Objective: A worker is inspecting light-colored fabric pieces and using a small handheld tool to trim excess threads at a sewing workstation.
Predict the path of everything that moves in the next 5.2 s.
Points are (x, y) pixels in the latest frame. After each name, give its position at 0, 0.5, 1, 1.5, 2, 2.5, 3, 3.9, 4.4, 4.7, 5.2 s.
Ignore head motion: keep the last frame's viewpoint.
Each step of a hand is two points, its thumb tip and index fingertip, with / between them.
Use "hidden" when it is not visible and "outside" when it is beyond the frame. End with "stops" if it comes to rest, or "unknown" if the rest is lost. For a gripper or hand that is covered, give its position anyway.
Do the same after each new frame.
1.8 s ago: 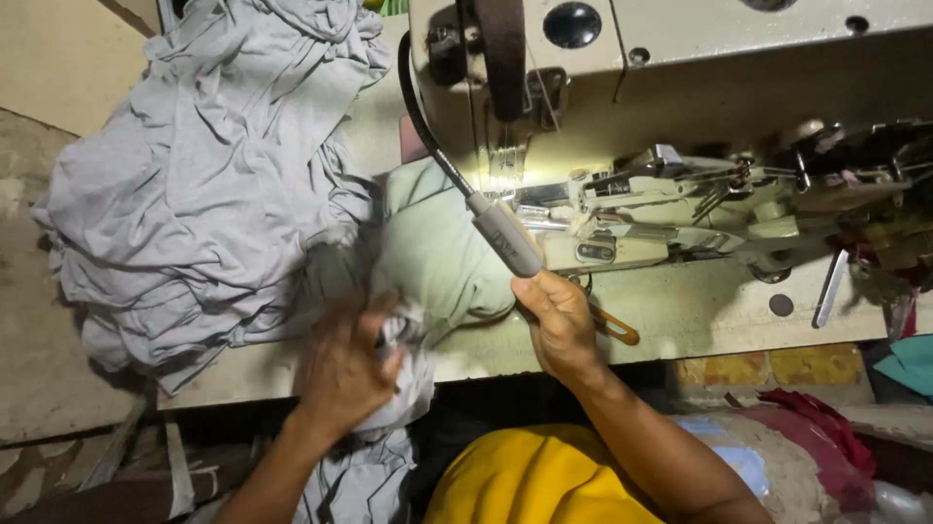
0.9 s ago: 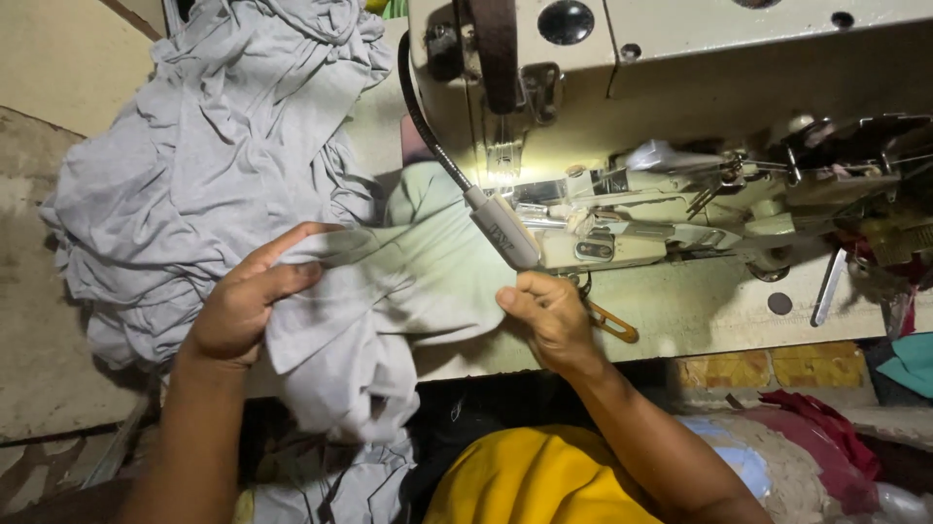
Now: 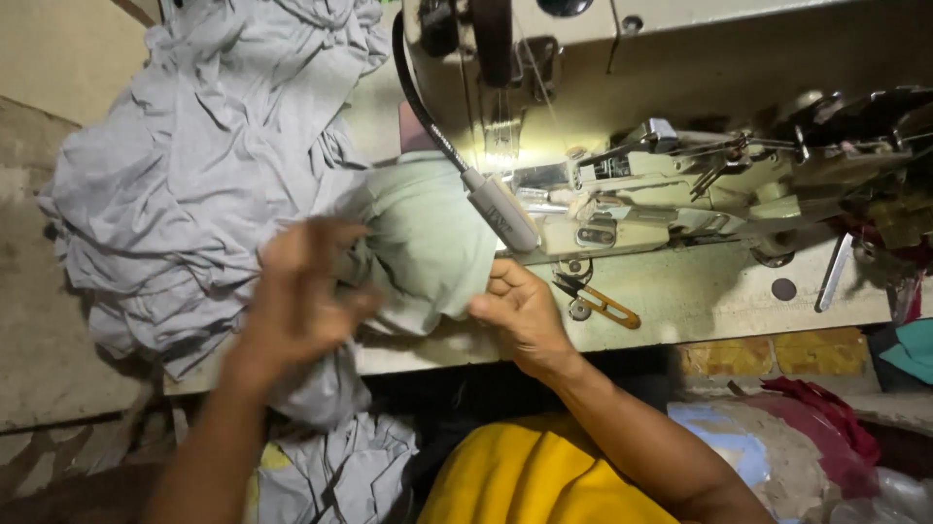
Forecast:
light gray fabric garment: (401, 262) (407, 269) (410, 258) (406, 263) (358, 288) (357, 254) (350, 247) (351, 250) (343, 248) (362, 221) (366, 242)
left hand: (384, 288)/(360, 228) (376, 327)/(373, 335) (372, 319)/(366, 324) (347, 323)/(353, 302) (184, 264)/(185, 235) (478, 277)/(493, 254) (472, 258)/(494, 239) (493, 268)/(498, 233) (455, 244)/(463, 212) (442, 285)/(419, 231) (337, 215)/(314, 166)
right hand: (469, 305)/(468, 276) (494, 312)/(490, 292) (505, 291)/(490, 296) (497, 294)/(478, 281) (507, 293)/(496, 297) (514, 322)/(519, 293) (503, 276)/(515, 263) (518, 283)/(533, 280) (491, 274)/(492, 254) (479, 285)/(474, 256) (432, 327)/(414, 282)

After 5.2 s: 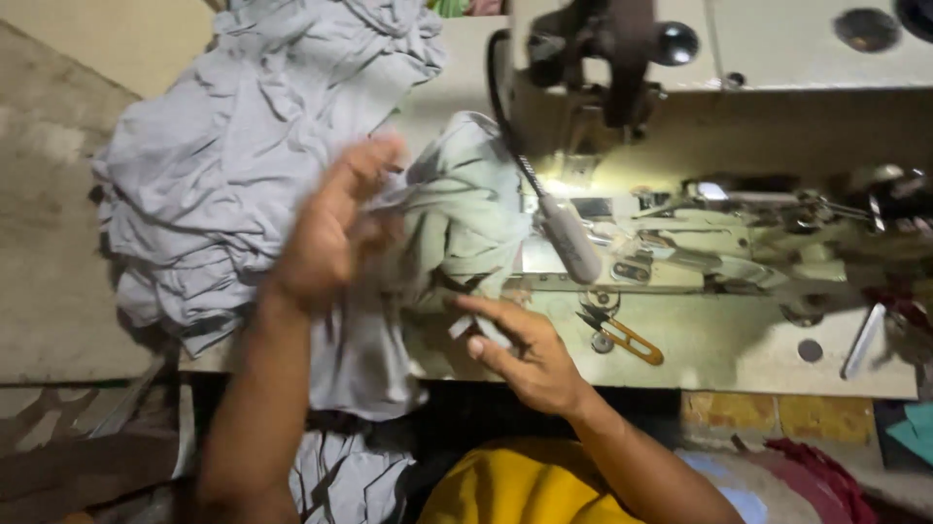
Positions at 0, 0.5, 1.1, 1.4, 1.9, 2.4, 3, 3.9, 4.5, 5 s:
light gray fabric garment: (423, 247) (405, 237) (417, 233) (457, 200) (469, 176) stops
light gray fabric garment: (248, 160) (248, 160) (150, 84) (186, 92) (305, 172) (321, 208) (283, 205) (389, 310) (389, 301) (293, 283)
left hand: (393, 217)/(381, 167) (173, 158)/(179, 165) outside outside (240, 101)/(320, 158) (283, 135)/(314, 122) (103, 125)/(121, 122) (438, 249)/(443, 208) (375, 276)/(355, 250) (157, 153)/(159, 141)
right hand: (468, 339)/(455, 292) (383, 387)/(361, 344) (336, 308)/(328, 261) (343, 165)/(371, 98) (426, 153)/(413, 174) (405, 217)/(404, 201) (400, 259)/(405, 219) (462, 282)/(413, 216) (436, 204)/(402, 155) (403, 272)/(403, 268)

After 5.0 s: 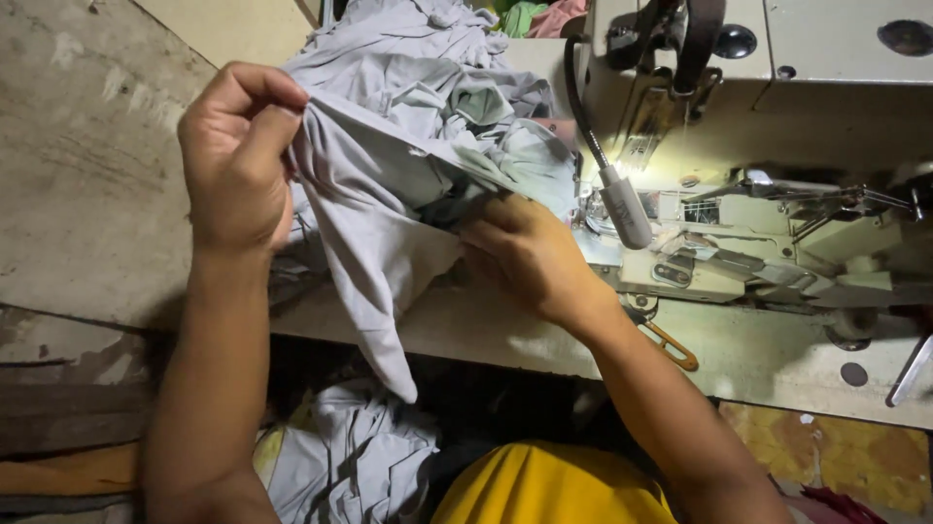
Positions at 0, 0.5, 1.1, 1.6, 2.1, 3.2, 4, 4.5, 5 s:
light gray fabric garment: (386, 226) (399, 244) (436, 245) (507, 246) (526, 251) (539, 239) (544, 249) (515, 212) (510, 214)
orange thread snips: (668, 344) (668, 344) (668, 344) (668, 344) (668, 344) hidden (676, 348) (652, 283) (651, 276)
left hand: (294, 114)/(300, 103) (365, 178)/(388, 179) (332, 215)/(358, 192) (521, 255)/(510, 233) (512, 244)/(506, 229) (530, 235)/(526, 242) (571, 220)/(574, 221) (597, 255)/(606, 244) (580, 256)/(586, 260)
right hand: (468, 238)/(467, 237) (424, 157)/(434, 135) (572, 240)/(564, 260) (538, 234)/(526, 218) (575, 234)/(562, 220) (629, 246)/(623, 253) (679, 355)/(688, 354) (618, 290)/(633, 269) (626, 265)/(629, 273)

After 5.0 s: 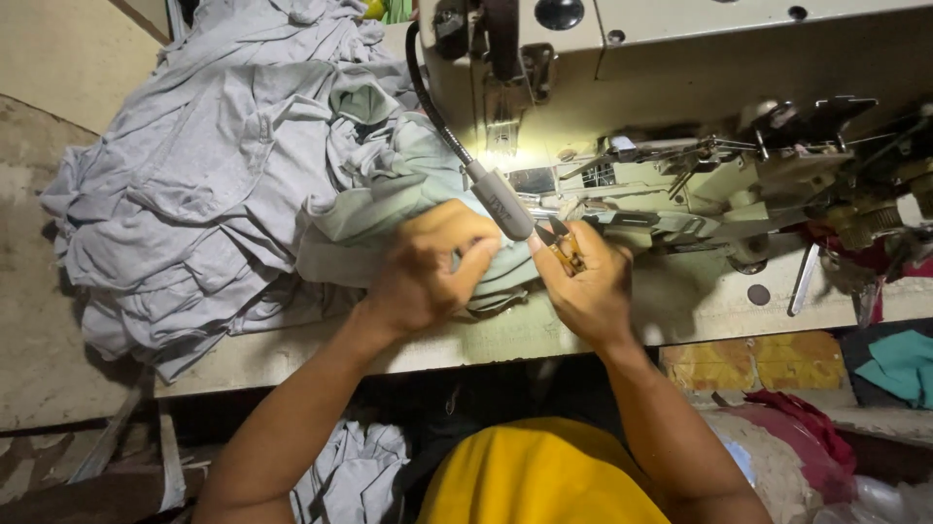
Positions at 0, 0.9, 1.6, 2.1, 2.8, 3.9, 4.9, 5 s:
light gray fabric garment: (408, 215) (404, 216) (454, 259) stops
orange thread snips: (563, 249) (548, 256) (588, 230) (569, 228) (556, 268) (533, 244) (533, 261) (535, 256)
left hand: (489, 244)/(496, 247) (477, 235)/(477, 242) (457, 214)/(466, 235) (468, 220)/(479, 219) (454, 205)/(465, 210) (455, 234)/(472, 204) (475, 219)/(474, 197) (476, 218)/(474, 197)
right hand: (537, 244)/(541, 251) (524, 260)/(535, 245) (548, 217)/(546, 225) (542, 216)/(540, 213) (526, 255)/(528, 251) (496, 233)/(498, 231) (505, 255)/(511, 264) (507, 252)/(513, 262)

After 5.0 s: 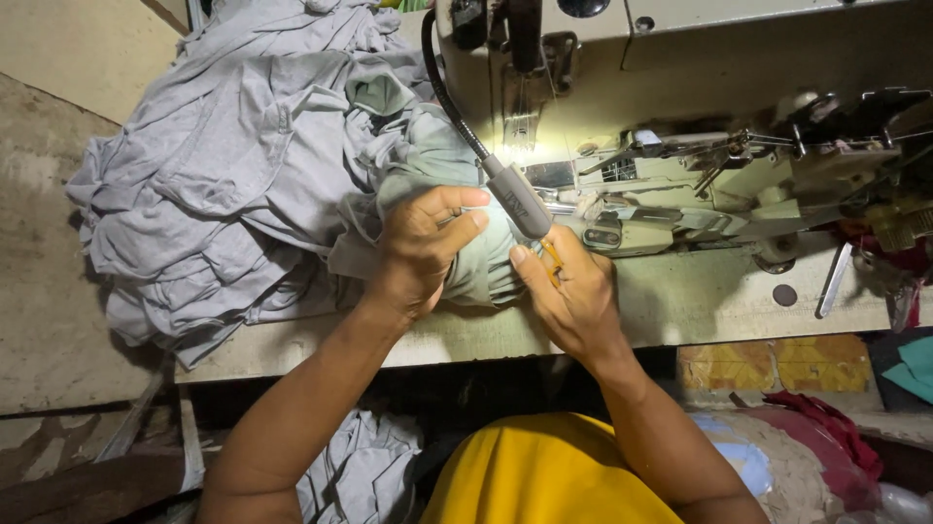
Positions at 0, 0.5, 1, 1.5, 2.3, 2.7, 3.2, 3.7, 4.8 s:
light gray fabric garment: (474, 259) (474, 258) (479, 269) (479, 260) (486, 257) (483, 257) (440, 246) (441, 246) (490, 250)
orange thread snips: (551, 255) (549, 258) (546, 251) (551, 238) (559, 216) (555, 215) (506, 270) (502, 258) (564, 238)
left hand: (491, 214)/(489, 192) (487, 214)/(486, 192) (488, 249)/(494, 237) (456, 261)/(471, 257) (479, 248)/(463, 236) (470, 234)/(468, 237) (433, 208)/(443, 197) (439, 206)/(463, 198) (507, 230)/(517, 221)
right hand: (522, 249)/(527, 259) (519, 249)/(526, 250) (509, 254)/(497, 222) (511, 216)/(514, 219) (524, 206)/(515, 209) (520, 204)/(513, 203) (466, 261)/(474, 236) (473, 259)/(464, 241) (570, 239)/(557, 246)

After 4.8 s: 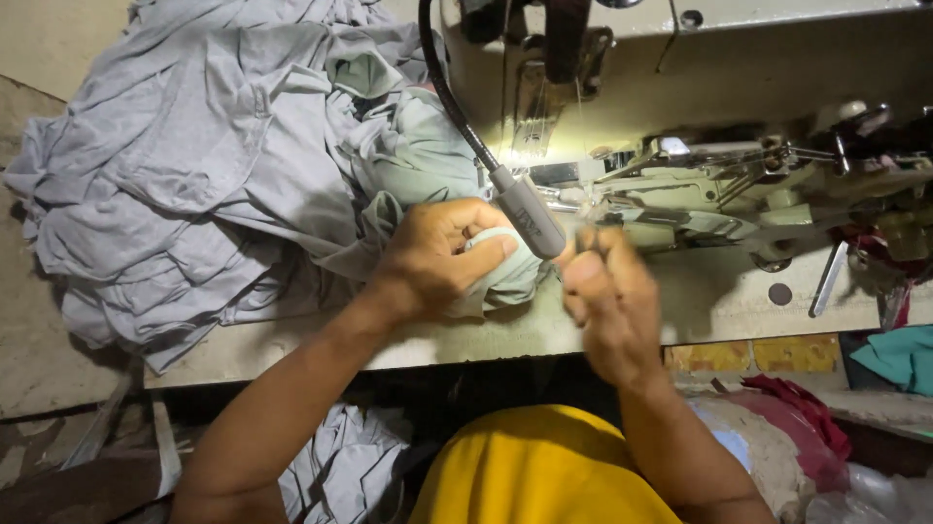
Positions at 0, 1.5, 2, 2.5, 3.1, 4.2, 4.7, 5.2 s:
light gray fabric garment: (488, 262) (483, 279) stops
orange thread snips: (569, 250) (560, 271) (555, 274) (553, 269) (567, 264) (558, 279) (568, 267) (557, 275)
right hand: (576, 253)/(561, 257) (532, 253)/(529, 257) (536, 260)/(529, 270) (534, 254)/(529, 272) (531, 249)/(540, 244) (527, 264)/(530, 268) (533, 252)/(539, 251) (523, 254)/(544, 288)

